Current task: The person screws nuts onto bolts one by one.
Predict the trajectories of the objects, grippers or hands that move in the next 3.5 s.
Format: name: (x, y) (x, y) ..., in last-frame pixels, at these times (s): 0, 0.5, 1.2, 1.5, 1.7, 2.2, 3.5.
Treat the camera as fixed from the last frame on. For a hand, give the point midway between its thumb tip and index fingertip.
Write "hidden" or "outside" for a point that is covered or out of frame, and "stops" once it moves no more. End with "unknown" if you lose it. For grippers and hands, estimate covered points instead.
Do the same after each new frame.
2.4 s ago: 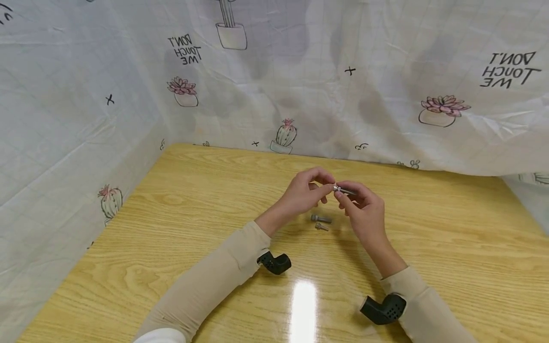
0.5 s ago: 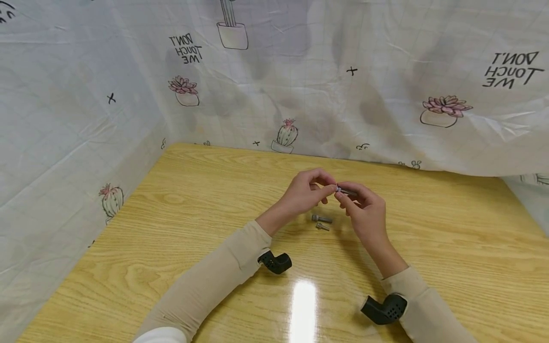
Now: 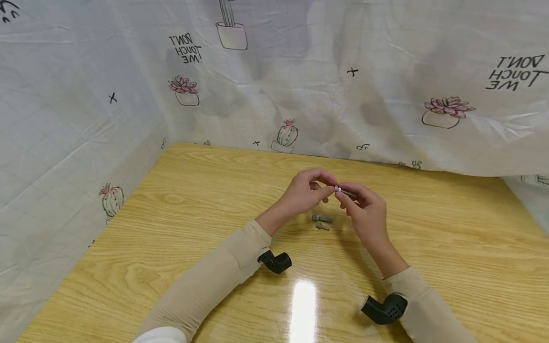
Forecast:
long silver bolt with nut: (345, 191) (346, 191) (336, 182) (335, 186) (334, 188) (330, 196) (328, 216)
left hand: (335, 188) (336, 189) (324, 179) (325, 183) (324, 186) (320, 196) (317, 215)
right hand: (336, 190) (337, 190) (345, 187) (344, 189) (343, 190) (338, 199) (334, 218)

